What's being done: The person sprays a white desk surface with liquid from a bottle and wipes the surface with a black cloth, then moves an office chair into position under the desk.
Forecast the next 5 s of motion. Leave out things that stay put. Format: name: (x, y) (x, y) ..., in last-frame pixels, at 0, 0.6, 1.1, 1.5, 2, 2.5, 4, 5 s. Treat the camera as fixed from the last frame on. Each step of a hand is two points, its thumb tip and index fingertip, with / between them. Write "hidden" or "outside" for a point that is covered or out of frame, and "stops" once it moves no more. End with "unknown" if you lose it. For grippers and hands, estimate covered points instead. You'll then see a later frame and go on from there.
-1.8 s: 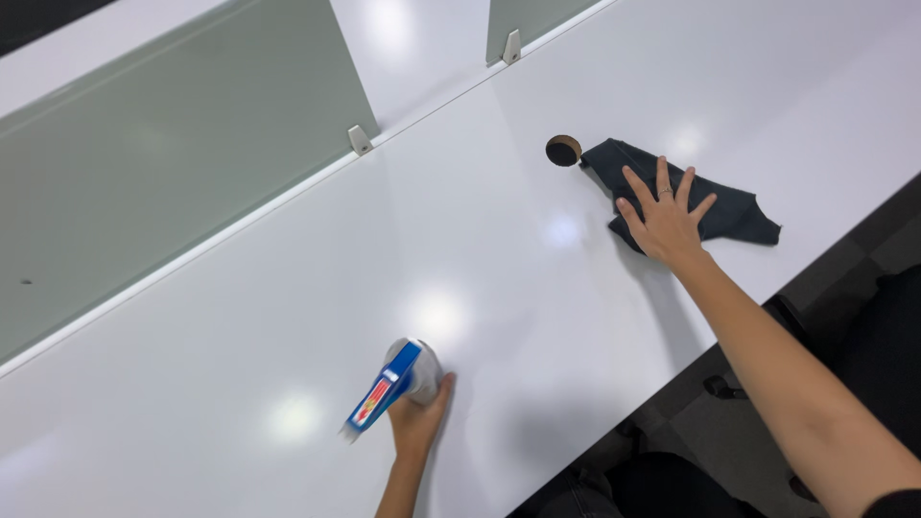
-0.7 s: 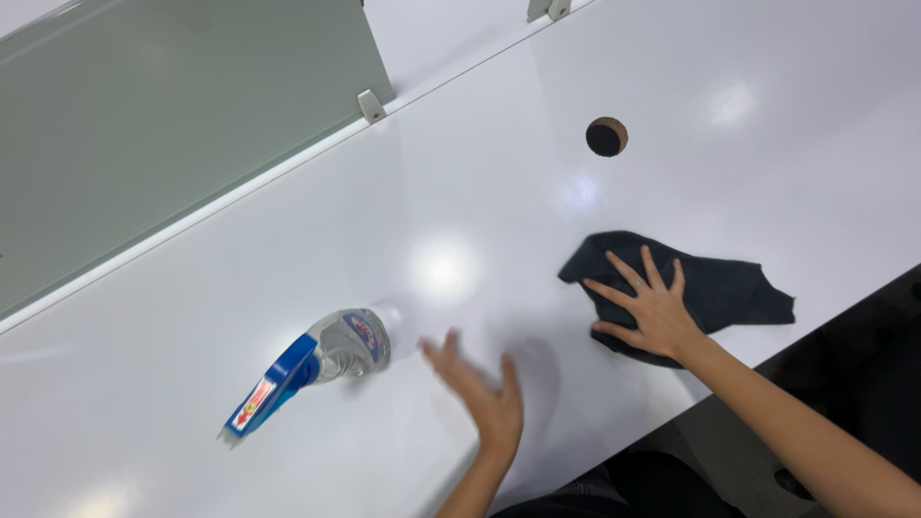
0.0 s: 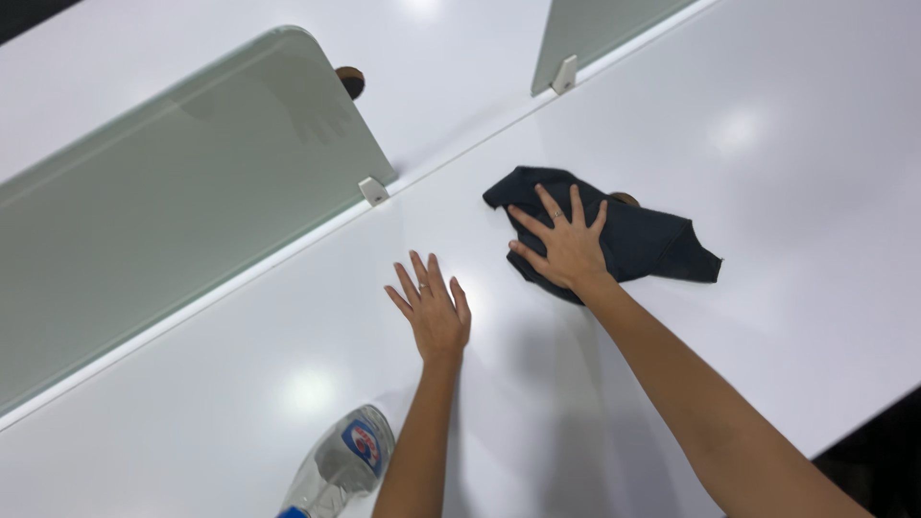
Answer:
clear spray bottle with blue trigger: (334, 472) (334, 472) (334, 472) (334, 472) (334, 472) (334, 472) (533, 367) outside
black cloth: (604, 237) (550, 166) (676, 340) (765, 443) (850, 392) (901, 459) stops
left hand: (454, 283)/(430, 258) (455, 264)/(435, 241) (452, 255)/(432, 232) (457, 288)/(434, 257) (491, 461)/(478, 431) outside/(320, 509) (373, 473)/(322, 430) (379, 466)/(328, 425)
right hand: (511, 249)/(510, 209) (476, 204)/(472, 169) (590, 371)/(587, 334) (679, 476)/(669, 436) (729, 341)/(733, 295) outside/(411, 382) (477, 290)/(482, 296) (611, 456)/(599, 439)

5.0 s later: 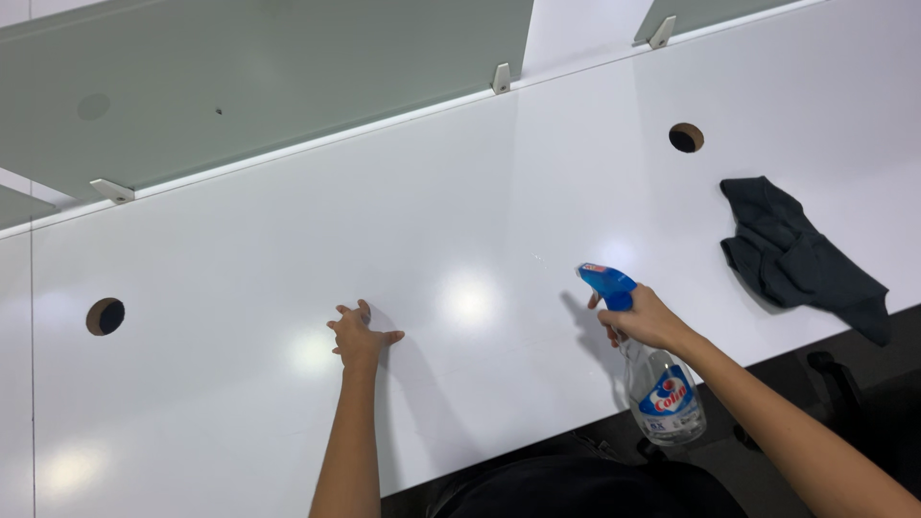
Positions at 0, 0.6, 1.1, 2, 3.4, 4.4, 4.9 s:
clear spray bottle with blue trigger: (651, 371) (678, 438) (621, 403) (561, 282) (224, 330) (235, 348) (235, 348)
left hand: (402, 342)/(362, 306) (402, 335)/(358, 302) (377, 337)/(358, 317) (383, 352)/(346, 323) (257, 306)/(202, 304) (447, 276)/(407, 243) (540, 238)/(515, 209)
right hand: (603, 321)/(594, 313) (613, 395)/(605, 387) (552, 375)/(548, 369) (500, 235)/(505, 237) (207, 304)/(223, 255) (390, 279)/(389, 232) (660, 229)/(666, 214)

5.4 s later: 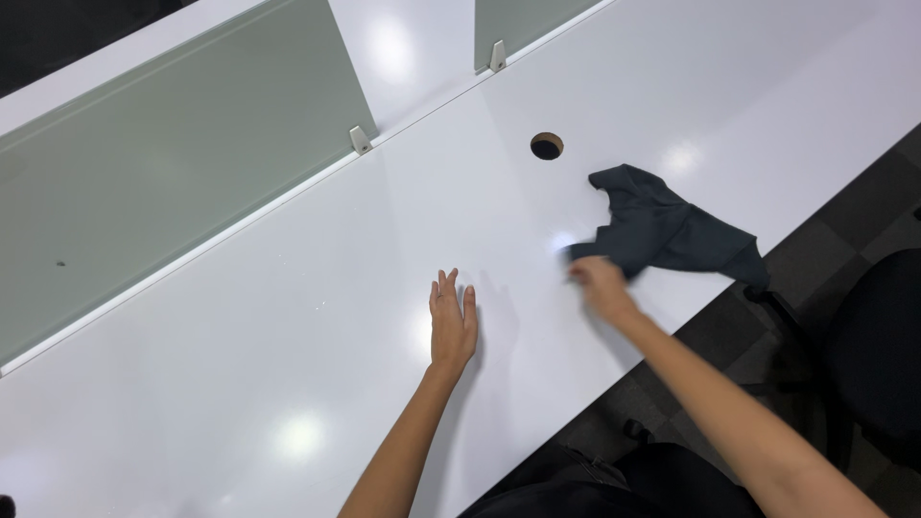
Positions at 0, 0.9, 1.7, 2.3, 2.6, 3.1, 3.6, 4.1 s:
black cloth: (665, 230) (515, 282) (485, 268) (355, 246) (302, 188) (468, 192) (454, 239) (434, 179)
left hand: (471, 289)/(456, 272) (410, 290)/(409, 272) (408, 303)/(395, 290) (334, 220)/(329, 212) (319, 175)/(307, 165) (391, 161)/(384, 146) (344, 263)/(326, 251) (276, 262)/(248, 256)
right hand: (580, 273)/(572, 269) (475, 316)/(453, 301) (516, 242)/(527, 212) (529, 147)/(532, 137) (577, 76)/(588, 61) (672, 22)/outside (465, 233)/(459, 211) (412, 258)/(393, 241)

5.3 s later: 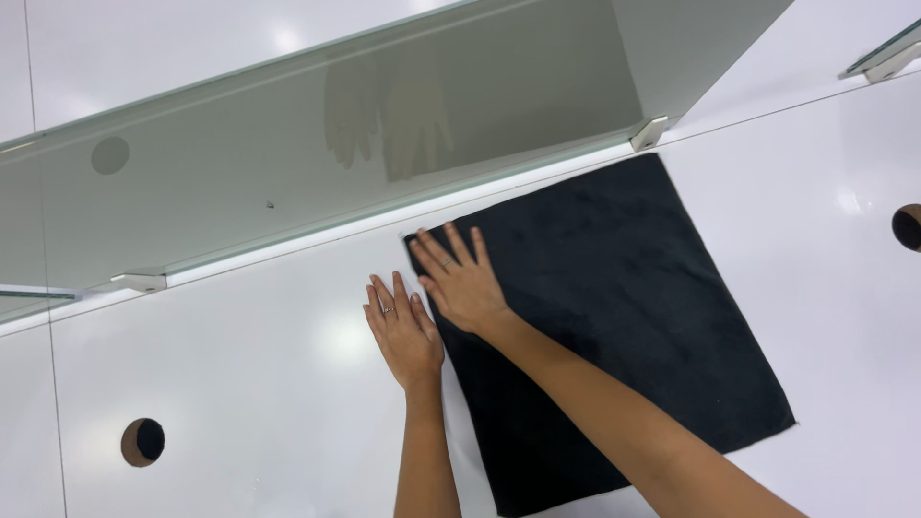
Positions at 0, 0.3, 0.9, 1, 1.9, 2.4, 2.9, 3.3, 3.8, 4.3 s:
black cloth: (604, 328) (611, 320) (717, 328) (718, 328) (612, 370) (735, 368) (751, 415) (661, 449) (584, 397) (609, 483)
left hand: (413, 296)/(396, 272) (407, 297)/(391, 273) (406, 296)/(390, 273) (407, 295)/(391, 273) (417, 295)/(392, 273) (401, 298)/(377, 277) (396, 296)/(378, 276) (401, 357)/(393, 326) (400, 374)/(392, 350) (388, 377)/(381, 352)
right hand: (422, 279)/(416, 239) (468, 243)/(467, 206) (667, 188)/(685, 152) (666, 179)/(689, 146) (439, 351)/(429, 313) (642, 314)/(635, 273) (673, 314)/(696, 278) (484, 416)/(478, 372) (417, 344)/(407, 305) (445, 493)/(438, 445)

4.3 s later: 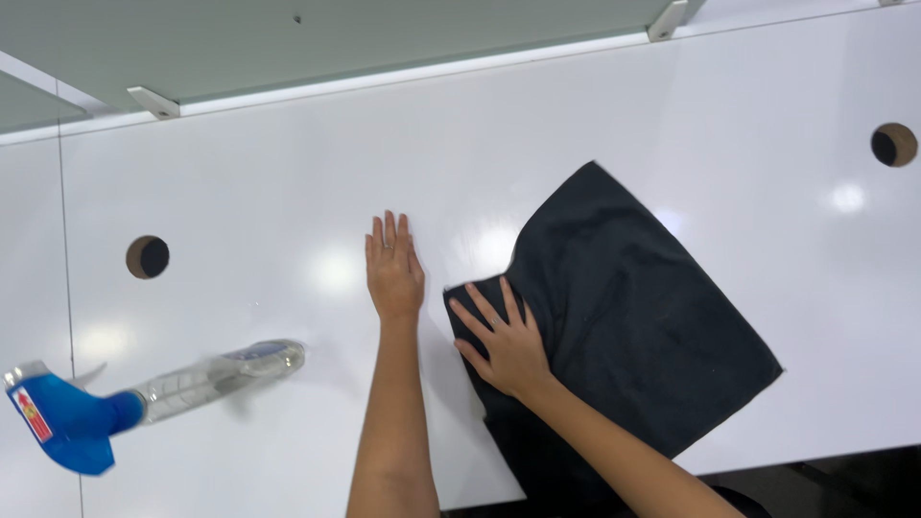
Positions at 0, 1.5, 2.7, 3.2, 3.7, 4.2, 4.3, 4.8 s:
black cloth: (612, 338) (604, 392) (764, 346) (727, 348) (588, 366) (587, 383) (588, 367) (565, 247)
left hand: (408, 241)/(403, 215) (333, 366)/(319, 343) (367, 337)/(351, 313) (380, 341)/(363, 319) (376, 347)/(361, 315) (374, 335)/(361, 300) (370, 318)/(356, 286) (367, 282)/(353, 256)
right hand: (457, 342)/(454, 300) (487, 347)/(505, 308) (685, 348)/(692, 309) (622, 259)/(643, 226) (440, 437)/(416, 400) (491, 449)/(458, 446) (488, 415)/(454, 411) (453, 203)/(426, 177)

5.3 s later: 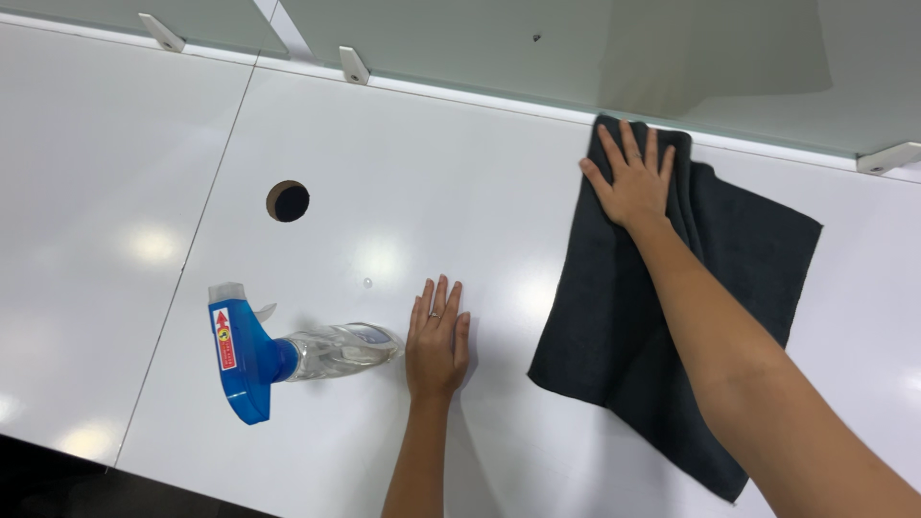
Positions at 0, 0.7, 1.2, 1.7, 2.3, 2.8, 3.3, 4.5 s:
clear spray bottle with blue trigger: (314, 355) (314, 355) (314, 355) (324, 452) (364, 413) (488, 375) (500, 387) outside
black cloth: (669, 295) (795, 440) (832, 512) stops
left hand: (462, 312)/(457, 283) (457, 319)/(452, 290) (476, 370)/(473, 338) (331, 440)/(339, 423) (323, 315)/(280, 270) (334, 294)/(282, 251) (340, 298)/(290, 251) (287, 419)/(251, 385)
right hand: (583, 164)/(603, 127) (795, 323)/(817, 286) (584, 451)/(654, 358) outside/(308, 348) (304, 359)/(329, 327) (454, 285)/(457, 270) (464, 295)/(465, 279) outside

